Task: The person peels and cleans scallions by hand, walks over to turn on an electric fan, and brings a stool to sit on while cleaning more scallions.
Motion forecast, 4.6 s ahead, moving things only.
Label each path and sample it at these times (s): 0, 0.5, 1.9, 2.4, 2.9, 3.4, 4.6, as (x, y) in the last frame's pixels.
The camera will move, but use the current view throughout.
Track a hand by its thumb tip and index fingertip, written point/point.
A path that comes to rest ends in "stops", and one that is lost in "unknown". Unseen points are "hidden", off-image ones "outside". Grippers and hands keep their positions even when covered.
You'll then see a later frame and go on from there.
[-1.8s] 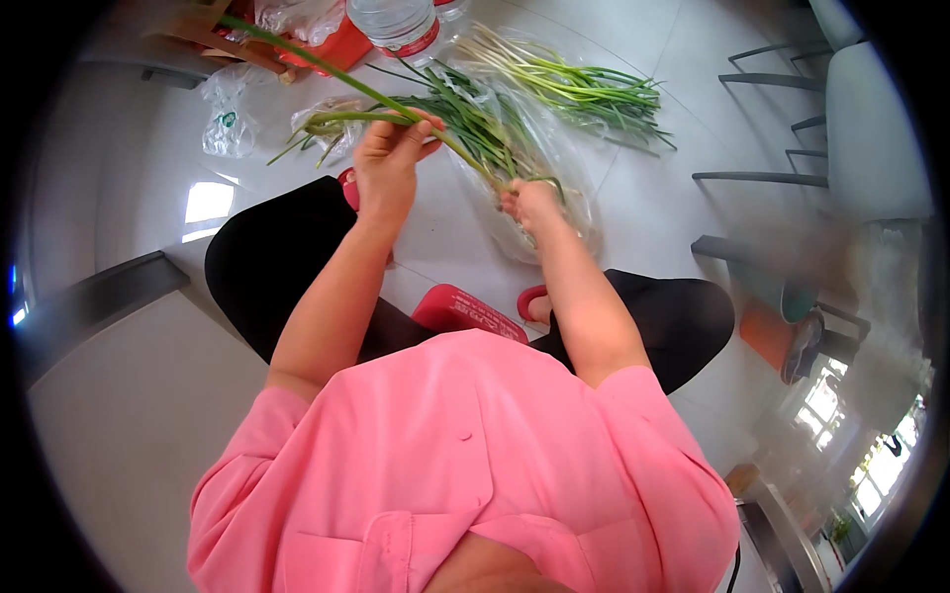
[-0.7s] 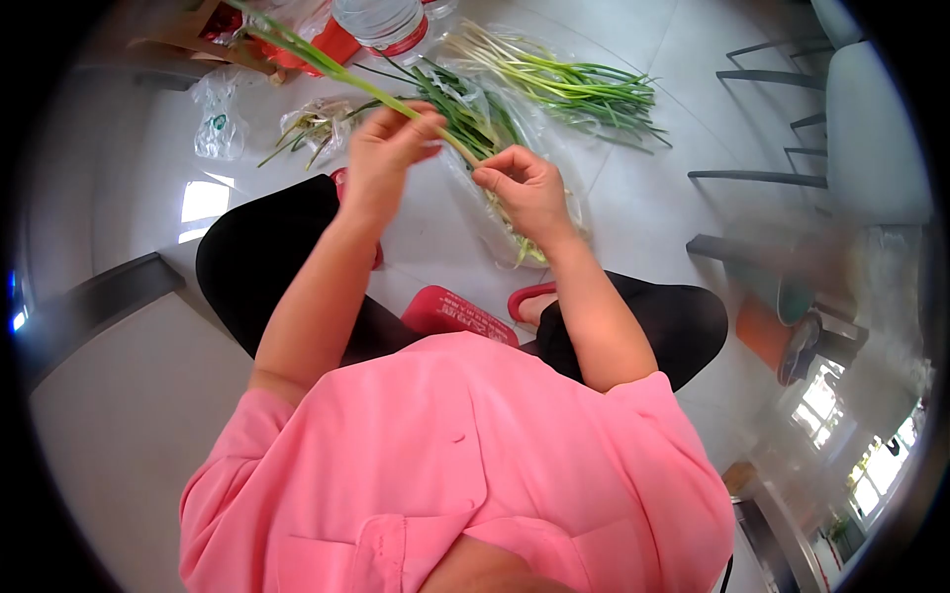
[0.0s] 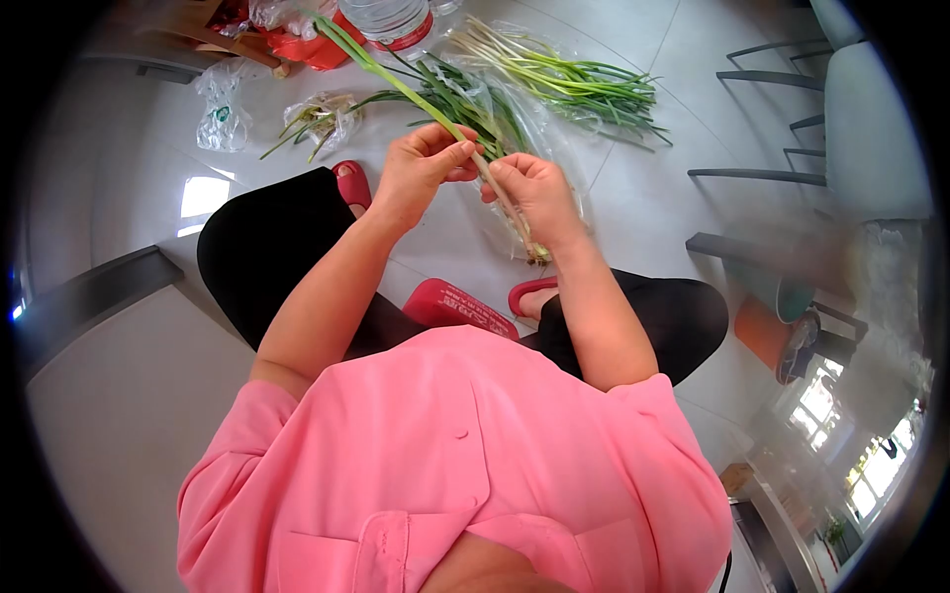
long straight scallion: (442, 122) (442, 123) (373, 116) (392, 115) (392, 101) (555, 131) (513, 145)
left hand: (471, 142)/(474, 134) (490, 163)/(481, 148) (426, 125)/(417, 121) (438, 127)/(430, 123) (462, 141)/(458, 133) (484, 216)/(488, 212) (499, 180)/(502, 177)
right hand: (493, 167)/(487, 176) (492, 164)/(489, 169) (543, 191)/(535, 191) (498, 182)/(496, 184) (519, 190)/(528, 190) (579, 96)/(563, 104) (519, 152)/(516, 156)

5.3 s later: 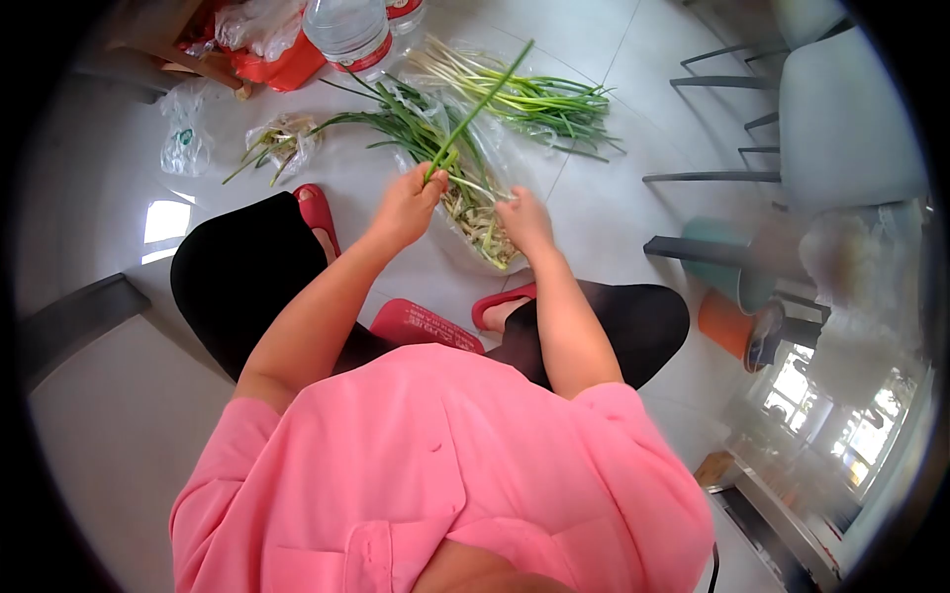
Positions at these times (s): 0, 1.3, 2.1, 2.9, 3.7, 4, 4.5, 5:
scallion with long drooping leaves: hidden hidden (418, 183) (414, 180) (390, 213) (382, 207) (384, 184) (365, 114)
left hand: (444, 171)/(440, 189) (454, 225)/(464, 208) (437, 247)/(445, 226) (424, 245)/(434, 228) (432, 213)/(431, 190) (424, 203)/(427, 197) (417, 177)/(422, 179) (378, 101)/(389, 108)
right hand: (502, 205)/(511, 193) (485, 160)/(486, 159) (466, 219)/(457, 212) (445, 199)/(451, 203) (434, 209)/(425, 222) (431, 208)/(427, 215) (478, 220)/(480, 220) (511, 228)/(512, 227)

